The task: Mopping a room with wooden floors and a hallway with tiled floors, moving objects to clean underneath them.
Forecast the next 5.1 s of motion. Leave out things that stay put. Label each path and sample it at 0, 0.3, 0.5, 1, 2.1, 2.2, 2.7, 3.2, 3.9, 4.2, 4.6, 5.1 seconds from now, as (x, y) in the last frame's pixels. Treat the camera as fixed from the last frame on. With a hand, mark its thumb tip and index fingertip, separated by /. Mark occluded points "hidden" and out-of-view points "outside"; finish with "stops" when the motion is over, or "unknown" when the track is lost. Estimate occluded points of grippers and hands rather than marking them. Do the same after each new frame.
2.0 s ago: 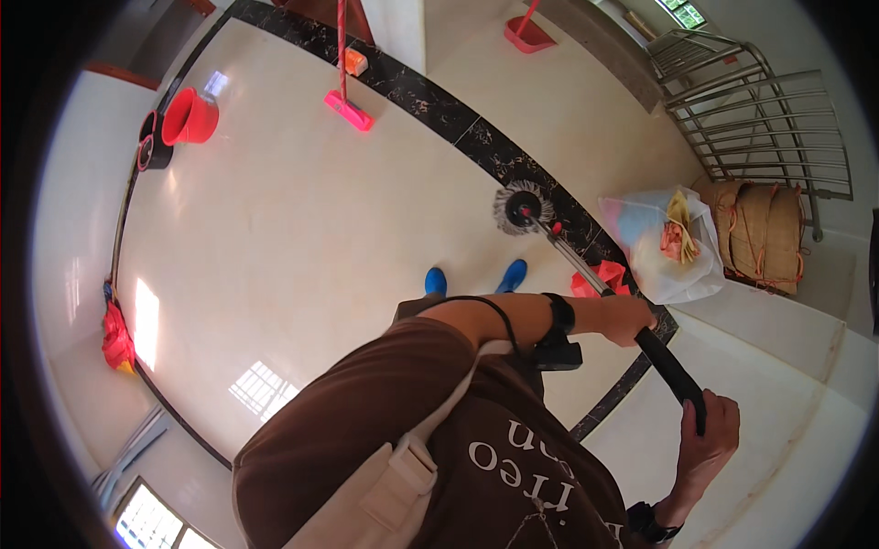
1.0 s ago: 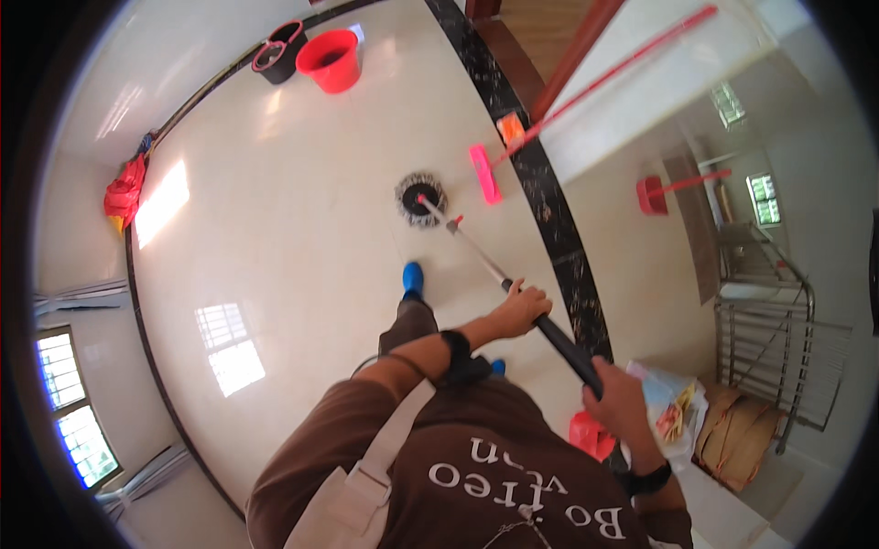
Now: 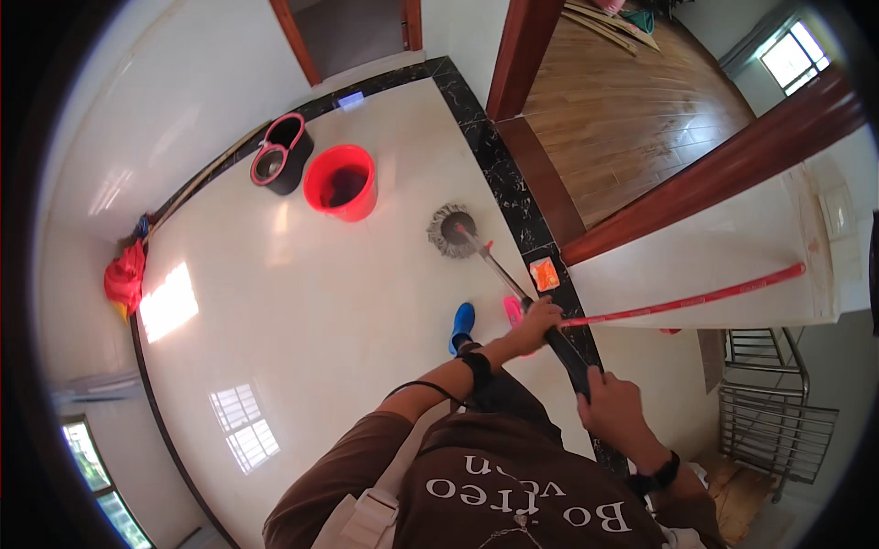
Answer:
spin mop with black grip: (505, 277) (498, 183) (521, 163) (597, 85) (669, 63) (676, 58) (692, 60) (709, 48) (713, 49) (715, 59) stops
left hand: (554, 337)/(556, 329) (511, 232)/(519, 221) (540, 218)/(548, 208) (605, 139)/(604, 130) (654, 81)/(656, 79) (668, 84)/(674, 78) (698, 89)/(701, 86) (706, 67)/(711, 65) (720, 67)/(719, 66) (693, 71)/(693, 72) (678, 77)/(675, 77) (686, 72)/(683, 70)
right hand: (582, 400)/(594, 373) (541, 259)/(554, 247) (588, 224)/(598, 217) (603, 101)/(622, 106) (674, 84)/(680, 89) (685, 76)/(684, 83) (716, 67)/(713, 70) (740, 54)/(739, 53) (753, 50)/(749, 50) (755, 54)/(752, 56) stops

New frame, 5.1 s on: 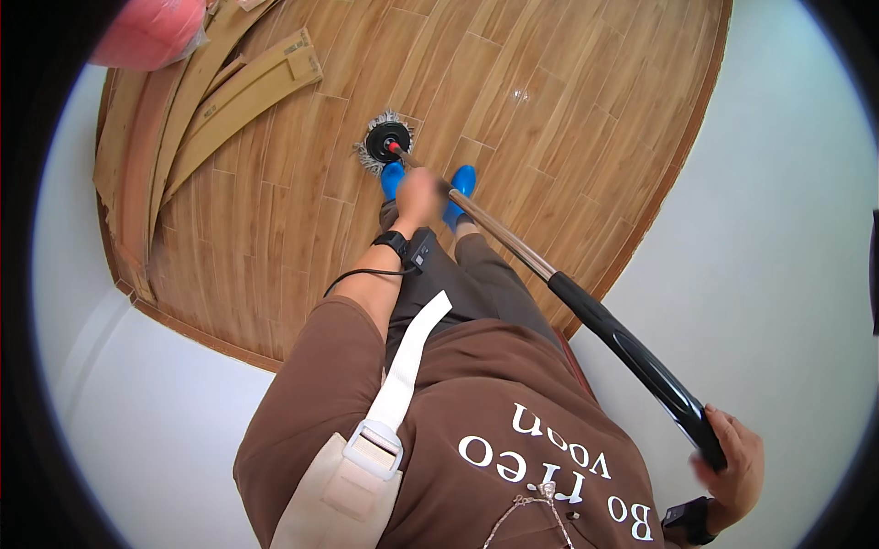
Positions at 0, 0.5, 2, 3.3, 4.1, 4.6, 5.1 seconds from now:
left hand: (436, 180)/(427, 182) (426, 171)/(426, 179) (473, 191)/(470, 199) (439, 174)/(450, 166) (450, 161)/(443, 164) (440, 165)/(434, 181) (540, 249)/(550, 223)
right hand: (700, 465)/(712, 410) (713, 471)/(722, 415) (694, 465)/(710, 423) (738, 436)/(750, 409) (732, 439)/(746, 414) (721, 442)/(738, 408) (704, 405)/(722, 372)

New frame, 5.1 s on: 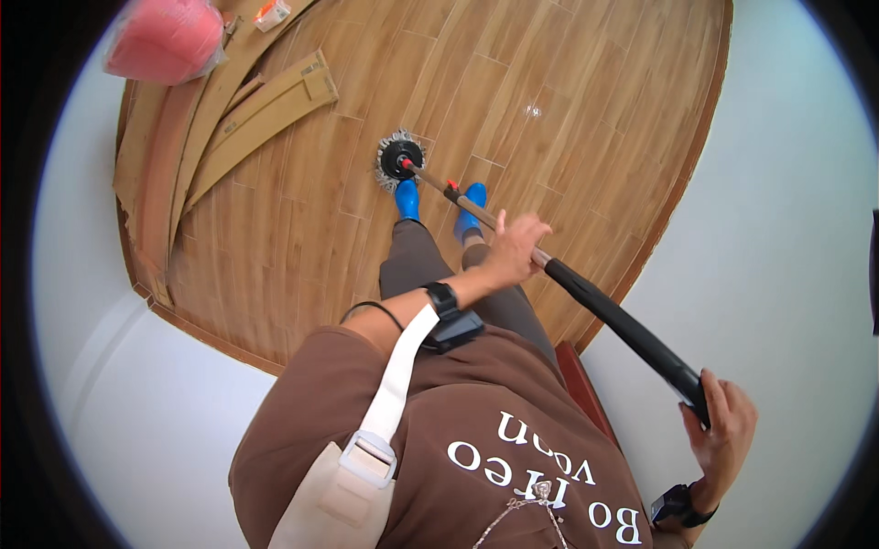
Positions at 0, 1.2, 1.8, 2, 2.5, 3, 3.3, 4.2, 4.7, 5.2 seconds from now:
spin mop with black grip: (529, 250) outside outside hidden hidden hidden hidden hidden hidden hidden
left hand: (541, 257)/(549, 231) (618, 1)/outside outside outside unknown
right hand: (699, 407)/(714, 371) (739, 19)/(723, 28) outside unknown

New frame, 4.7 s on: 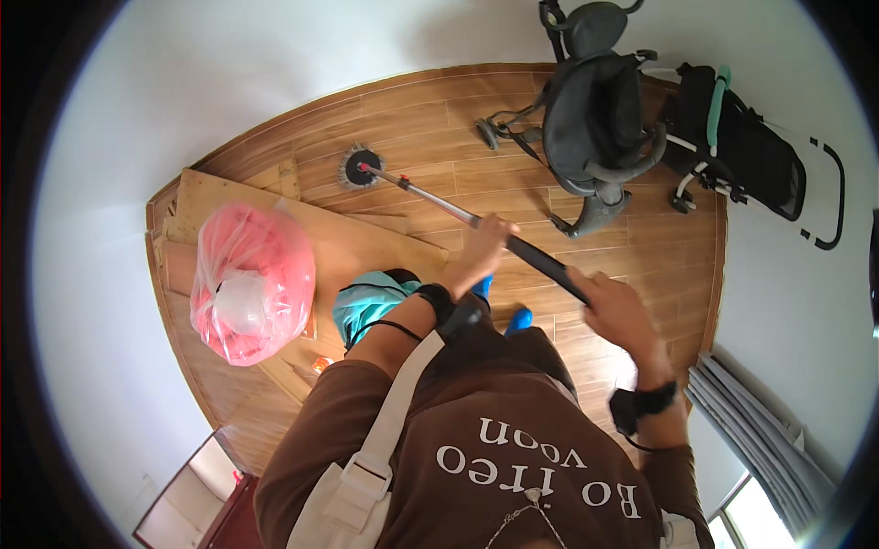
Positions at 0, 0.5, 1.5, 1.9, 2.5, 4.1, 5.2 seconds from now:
spin mop with black grip: (460, 214) (663, 343) (658, 353) (678, 368) (658, 357) (665, 241) (691, 258)
gray child's push tricycle: (593, 126) (593, 126) (583, 128) (536, 123) (442, 100) (392, 83) (392, 83)
left hand: (505, 243)/(515, 233) (666, 337)/(685, 322) outside outside (289, 30)/(288, 46) (650, 284)/(667, 289) (677, 302)/(679, 299)
right hand: (591, 305)/(574, 270) (725, 483)/(739, 447) (706, 492)/(720, 469) (712, 493)/(717, 485) (705, 471)/(711, 459) (728, 350)/(730, 327) (731, 367)/(733, 349)

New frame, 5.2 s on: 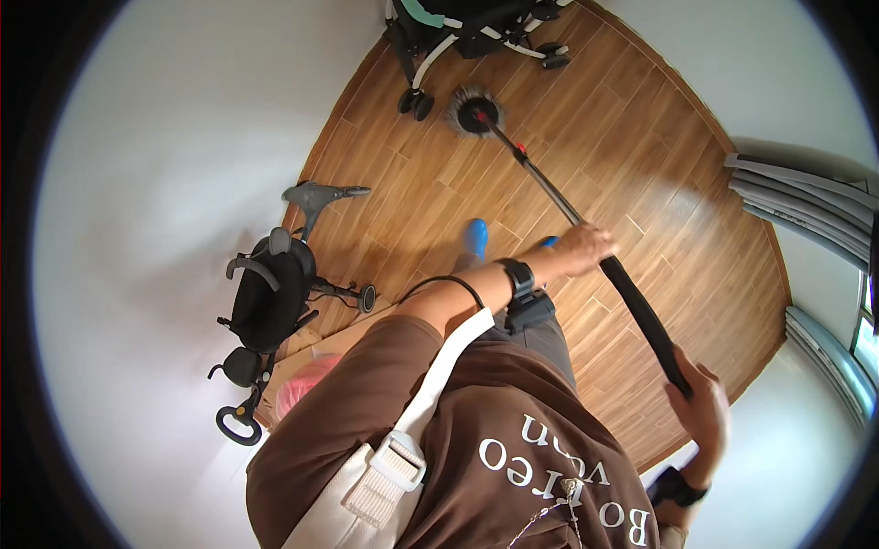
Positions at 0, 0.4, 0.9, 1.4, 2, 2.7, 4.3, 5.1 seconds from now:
spin mop with black grip: (570, 215) (504, 237) (437, 202) (598, 172) (731, 207) (716, 49) (667, 84) (606, 70)
black stroller with teal bar: (474, 27) (474, 27) (474, 27) (474, 27) (474, 27) outside (390, 115) (408, 122)
left hand: (605, 258)/(606, 251) (539, 281)/(538, 272) (475, 229)/(480, 218) (607, 197)/(616, 195) (723, 243)/(724, 241) outside (326, 233)/(325, 234) (372, 345)/(397, 282)
right hand: (672, 390)/(680, 348) (634, 377)/(633, 349) (554, 322)/(548, 284) (702, 323)/(710, 292) (766, 359)/(779, 336) (772, 171)/(777, 145) (738, 195)/(736, 167) (701, 175)/(699, 141)

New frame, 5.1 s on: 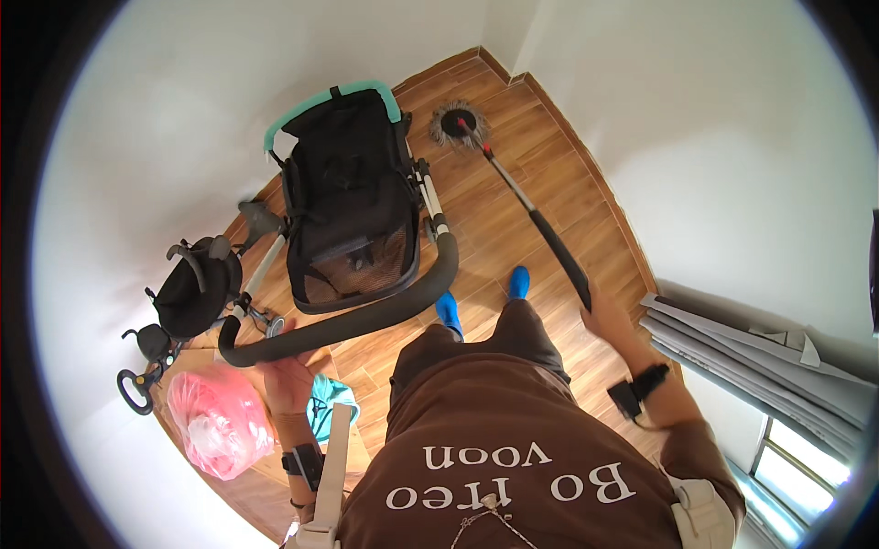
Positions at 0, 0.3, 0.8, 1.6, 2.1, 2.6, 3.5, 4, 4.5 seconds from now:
spin mop with black grip: (526, 203) (502, 154) (563, 281) (619, 267) (621, 199) (612, 141) (655, 215) (703, 355) (643, 286)
black stroller with teal bar: (350, 199) (346, 191) (321, 214) (336, 200) stops
left hand: (257, 360)/(290, 323) (228, 337)/(243, 317) (192, 357)/(206, 339) (608, 296)/(614, 265) (620, 228)/(624, 222) (598, 181)/(601, 174) (625, 242)/(631, 237) (687, 385)/(687, 382) (618, 297)/(624, 293)
right hand: (584, 310)/(592, 280) (555, 242)/(555, 222) (639, 383)/(644, 352) (691, 356)/(695, 332) (698, 302)/(699, 276) (686, 228)/(686, 206) (693, 317)/(698, 296) (736, 449)/(741, 431) (676, 375)/(680, 356)

